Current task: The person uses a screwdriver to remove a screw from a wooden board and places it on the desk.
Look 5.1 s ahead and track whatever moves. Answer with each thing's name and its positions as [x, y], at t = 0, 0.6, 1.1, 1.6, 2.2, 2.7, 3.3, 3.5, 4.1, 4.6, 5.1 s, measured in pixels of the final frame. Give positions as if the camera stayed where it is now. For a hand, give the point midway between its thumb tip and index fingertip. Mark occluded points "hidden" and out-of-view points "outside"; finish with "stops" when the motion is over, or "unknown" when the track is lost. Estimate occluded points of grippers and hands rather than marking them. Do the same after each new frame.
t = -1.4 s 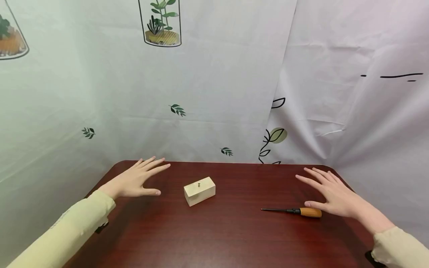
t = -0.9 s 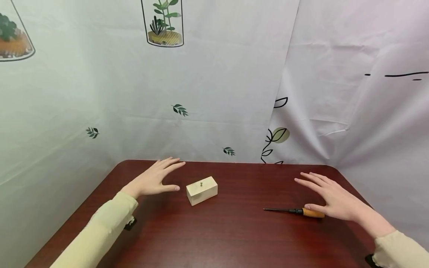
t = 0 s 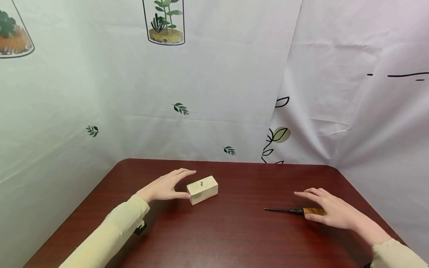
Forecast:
light wooden block: [202, 190] [202, 190] [203, 190] [203, 190] [204, 190] [206, 192] [211, 192] [213, 193] [216, 193] [221, 196] [221, 196]
orange-handled screwdriver: [298, 211] [298, 211] [298, 211] [297, 210] [291, 202] [289, 196] [284, 188] [281, 185] [276, 174] [263, 165] [256, 165]
small metal screw: [202, 183] [202, 183] [202, 183] [202, 183] [203, 184] [204, 185] [209, 186] [212, 187] [215, 188] [220, 190] [220, 190]
left hand: [190, 186] [194, 190] [196, 191] [195, 192] [196, 192] [197, 193] [202, 194] [205, 194] [207, 195] [211, 197] [212, 197]
right hand: [298, 208] [302, 215] [306, 218] [306, 217] [301, 206] [299, 199] [294, 189] [291, 186] [286, 172] [274, 157] [266, 151]

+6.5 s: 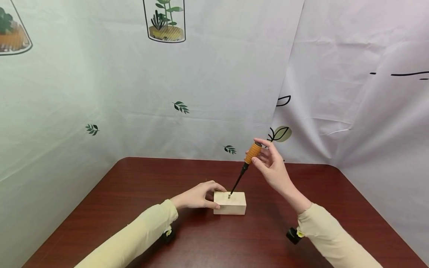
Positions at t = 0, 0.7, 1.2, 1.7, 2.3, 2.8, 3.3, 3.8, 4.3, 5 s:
light wooden block: [230, 203] [230, 207] [231, 210] stops
orange-handled screwdriver: [245, 167] [243, 171] [241, 175] stops
small metal screw: [229, 197] [230, 200] [230, 204] stops
left hand: [221, 203] [221, 206] [221, 210] stops
right hand: [251, 150] [247, 154] [246, 157] [242, 158] [238, 160] [237, 159] [237, 159] [243, 157] [240, 159] [239, 157]

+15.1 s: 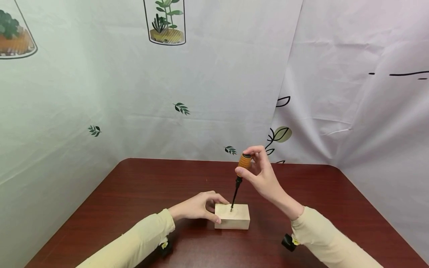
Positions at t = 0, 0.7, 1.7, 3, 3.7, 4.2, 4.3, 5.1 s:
right hand: [239, 162] [240, 160] [240, 162] [240, 156] stops

